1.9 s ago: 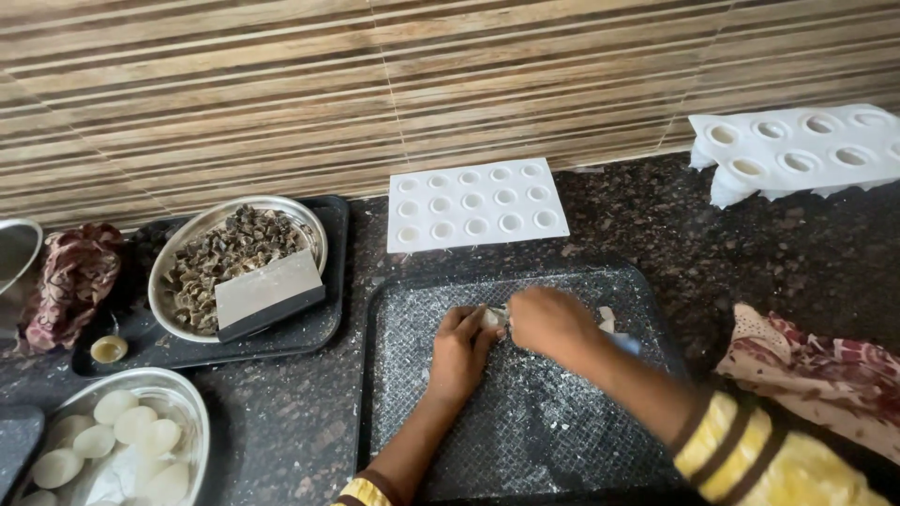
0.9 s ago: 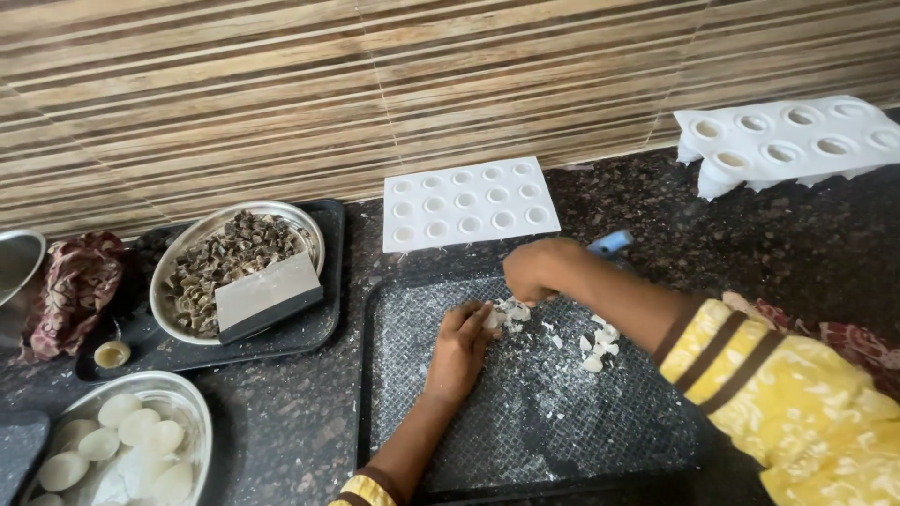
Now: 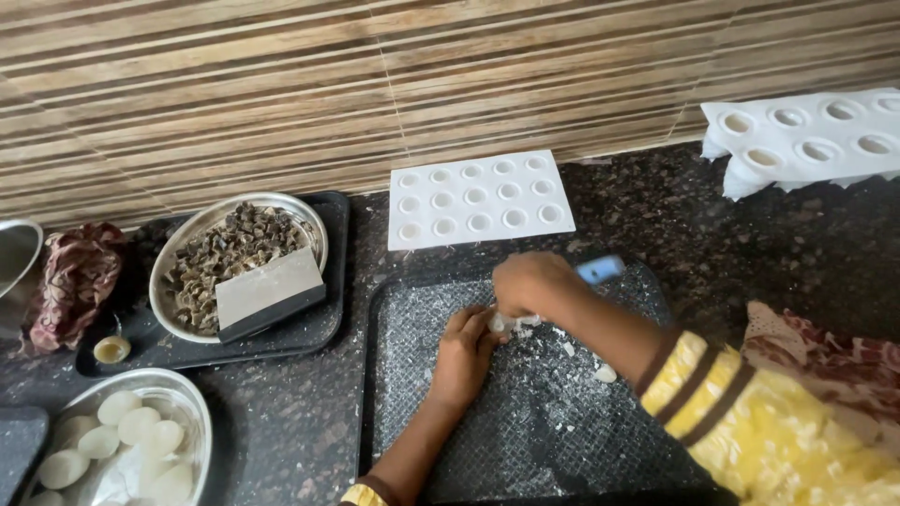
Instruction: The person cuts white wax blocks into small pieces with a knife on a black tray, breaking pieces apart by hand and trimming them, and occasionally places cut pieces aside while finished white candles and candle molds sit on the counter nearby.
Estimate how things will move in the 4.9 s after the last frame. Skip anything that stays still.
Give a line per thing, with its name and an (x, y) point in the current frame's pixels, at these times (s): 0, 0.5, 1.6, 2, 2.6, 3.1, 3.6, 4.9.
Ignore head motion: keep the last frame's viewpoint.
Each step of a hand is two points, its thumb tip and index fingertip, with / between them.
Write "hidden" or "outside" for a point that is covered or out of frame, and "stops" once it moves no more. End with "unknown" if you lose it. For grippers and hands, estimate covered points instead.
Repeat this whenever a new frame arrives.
blue-handled knife: (560, 288) (608, 350) (564, 251) (557, 250) (522, 282) (582, 351) (619, 325) (591, 274)
right hand: (519, 310)/(532, 310) (568, 329)/(573, 346) (536, 293)/(548, 302) (532, 290)/(545, 298) (495, 315)/(505, 304) (549, 333)/(552, 347) (560, 320)/(569, 337) (546, 301)/(556, 312)

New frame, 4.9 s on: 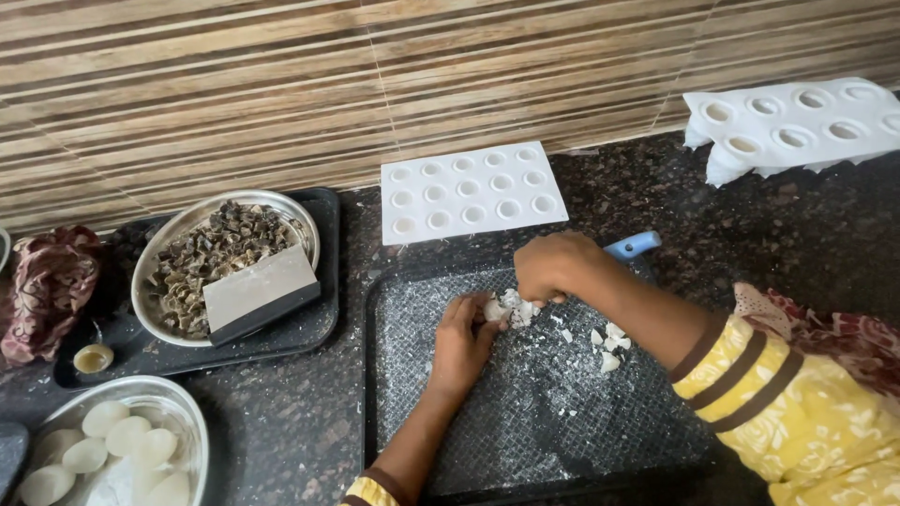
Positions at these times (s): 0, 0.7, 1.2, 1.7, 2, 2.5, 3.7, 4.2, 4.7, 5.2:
blue-handled knife: (584, 267) (576, 261) (584, 269) (584, 305) (595, 330) (590, 313) (502, 262) (572, 271) (591, 292) (533, 240)
small white wax block: (494, 309) (509, 317) (513, 318) (510, 318) (490, 307) (489, 306) hidden (481, 309) (485, 312) (486, 316)
left hand: (497, 323)/(489, 296) (506, 323)/(514, 305) (507, 328)/(516, 304) (510, 332)/(507, 304) (489, 315)/(485, 294) (490, 316)/(485, 287) (482, 311)/(478, 290) (485, 318)/(480, 303) (495, 324)/(484, 302) (494, 329)/(484, 300)
right hand: (540, 295)/(550, 306) (551, 298)/(554, 304) (544, 301)/(555, 304) (533, 313)/(544, 315) (536, 322)/(544, 332) (531, 307)/(546, 321) (492, 293)/(502, 289) (524, 297)/(534, 303) (532, 303)/(534, 313) (505, 294)/(516, 296)

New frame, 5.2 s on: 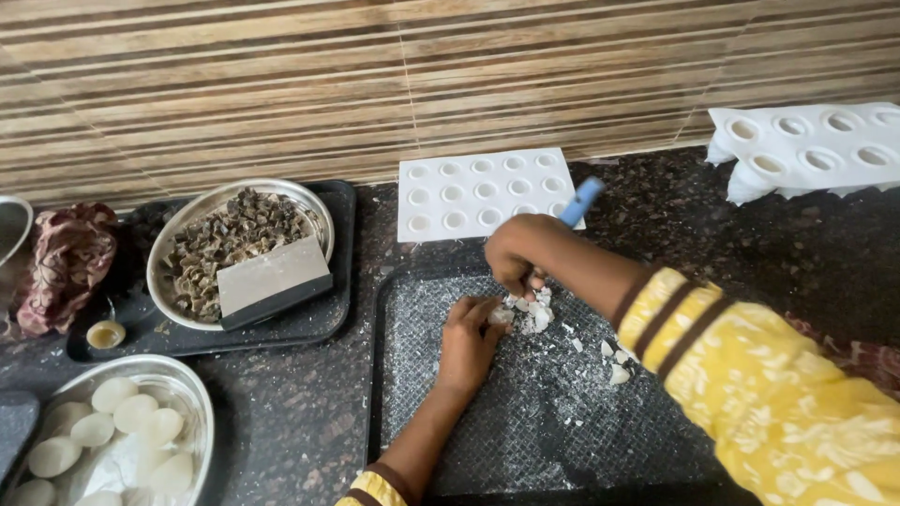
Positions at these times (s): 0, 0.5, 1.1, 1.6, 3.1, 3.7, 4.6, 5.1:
blue-handled knife: (554, 242) (536, 228) (536, 234) (513, 255) (596, 308) (541, 299) (595, 336) (566, 286)
small white wax block: (501, 315) (499, 315) (500, 314) (501, 316) (491, 314) (488, 310) stops
left hand: (508, 328)/(500, 299) (506, 326)/(497, 298) (507, 326)/(498, 298) (506, 325)/(498, 301) (496, 323)/(492, 304) (496, 337)/(499, 314) (476, 310)/(478, 293) (491, 312)/(485, 291)
right hand: (522, 294)/(533, 297) (514, 293)/(523, 291) (521, 292)/(524, 291) (513, 286)/(516, 285) (529, 306)/(538, 321) (525, 335)/(526, 327) (528, 317)/(533, 327) (512, 294)/(520, 301)

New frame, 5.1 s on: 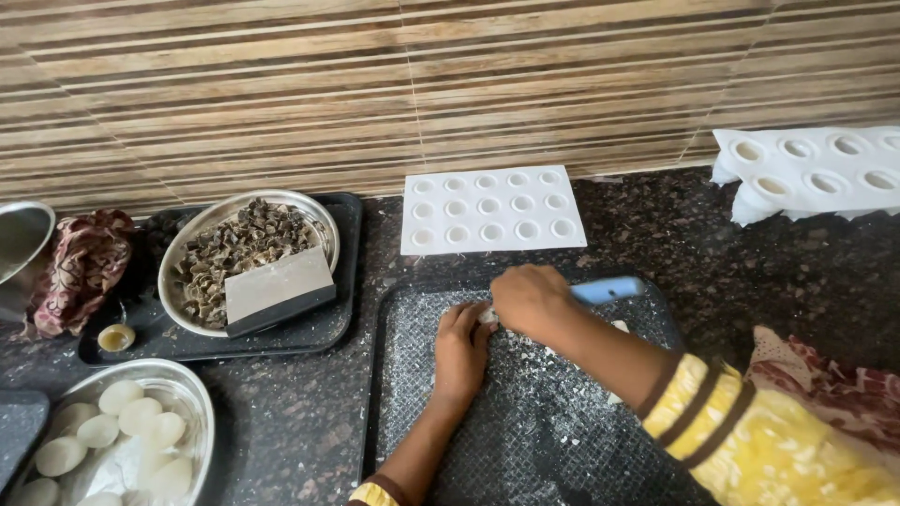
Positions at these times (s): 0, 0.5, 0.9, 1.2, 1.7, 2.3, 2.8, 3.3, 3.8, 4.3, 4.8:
blue-handled knife: (567, 299) (508, 252) (499, 285) (534, 311) (570, 324) (604, 307) (605, 310) (577, 298) (568, 300) (555, 324) (597, 350)
small white wax block: (488, 318) (487, 317) (485, 320) (485, 322) (483, 326) (495, 330) (495, 327) (501, 331) (496, 331) (489, 327) (481, 324)
left hand: (491, 323)/(485, 302) (490, 323)/(483, 309) (485, 327)/(485, 315) (477, 332)/(478, 317) (484, 337)/(479, 322) (503, 339)/(496, 321) (501, 339)/(492, 314) (497, 337)/(501, 319) (496, 339)/(496, 321) (488, 338)/(489, 324) (469, 329)/(476, 310)
right hand: (513, 306)/(520, 312) (492, 295)/(500, 295) (501, 318)/(502, 316) (508, 328)/(515, 327) (514, 318)/(520, 330) (533, 320)/(540, 328) (534, 320)/(539, 323) (534, 320)/(532, 321) (516, 327)/(525, 327) (498, 328)/(510, 333) (532, 340)/(533, 355)

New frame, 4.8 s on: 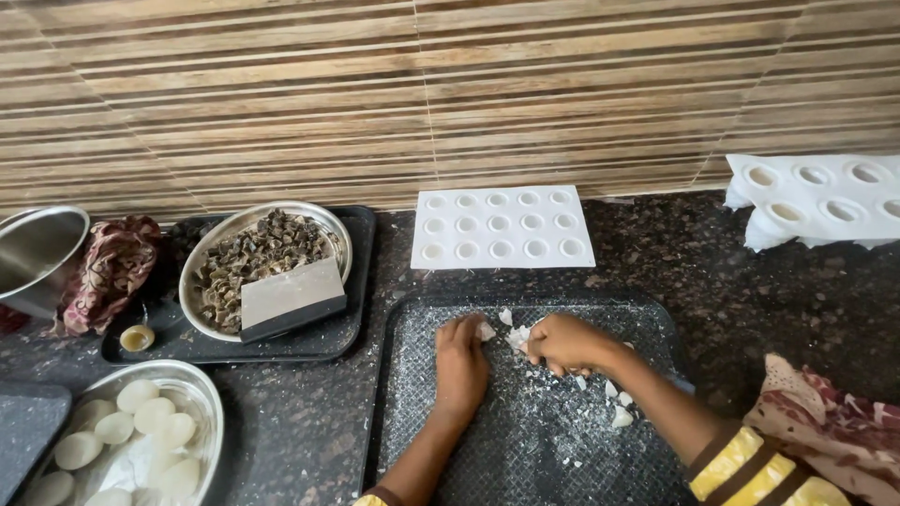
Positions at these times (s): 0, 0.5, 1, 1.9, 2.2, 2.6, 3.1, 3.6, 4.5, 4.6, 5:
blue-handled knife: (598, 360) (573, 320) (517, 277) (587, 329) (590, 352) (569, 384) (541, 391) (541, 403) (571, 385) (582, 388) (561, 359)
small white wax block: (485, 330) (490, 336) (490, 337) (492, 339) (491, 343) (479, 342) (479, 345) (477, 349) (472, 347) stops
left hand: (473, 335)/(481, 317) (487, 340)/(485, 319) (489, 342)/(485, 334) (492, 349)/(485, 335) (492, 354)/(488, 331) (482, 355)/(476, 332) (478, 355)/(478, 335) (471, 355)/(477, 340) (467, 355)/(469, 343) (470, 350)/(473, 342) (467, 346)/(467, 329)
right hand: (534, 348)/(535, 362) (521, 332)/(524, 336) (491, 336)/(498, 327) (526, 338)/(535, 346) (519, 345)/(528, 360) (511, 354)/(517, 351) (500, 358)/(504, 349) (492, 366)/(494, 359) (523, 358)/(516, 365) (522, 359)/(517, 366) (501, 349)/(508, 362)

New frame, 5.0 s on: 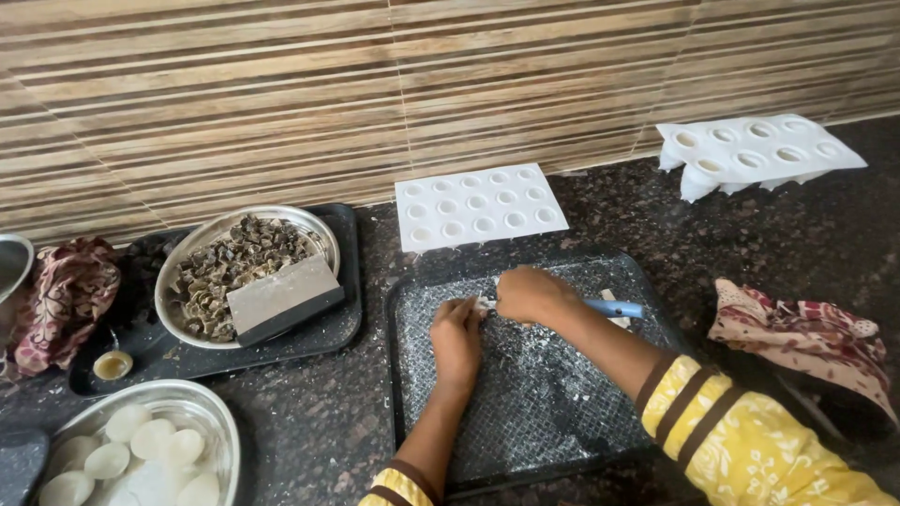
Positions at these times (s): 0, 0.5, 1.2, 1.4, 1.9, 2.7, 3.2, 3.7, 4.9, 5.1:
blue-handled knife: (565, 305) (529, 240) (529, 253) (525, 271) (567, 307) (567, 336) (583, 339) (565, 308) (563, 317) (575, 323)
left hand: (476, 311)/(474, 296) (477, 312)/(478, 298) (478, 311)/(473, 304) (474, 315)/(473, 304) (479, 311)/(476, 299) (483, 313)/(480, 299) (486, 312)/(486, 298) (489, 314)/(485, 302) (496, 319)/(484, 306) (497, 320)/(485, 307)
right hand: (511, 307)/(517, 318) (498, 295)/(507, 299) (488, 301)/(501, 304) (482, 301)/(490, 303) (508, 312)/(518, 324) (510, 320)/(507, 332) (520, 320)/(523, 326) (507, 312)/(509, 308) (519, 307)/(517, 311) (531, 301)/(527, 301)

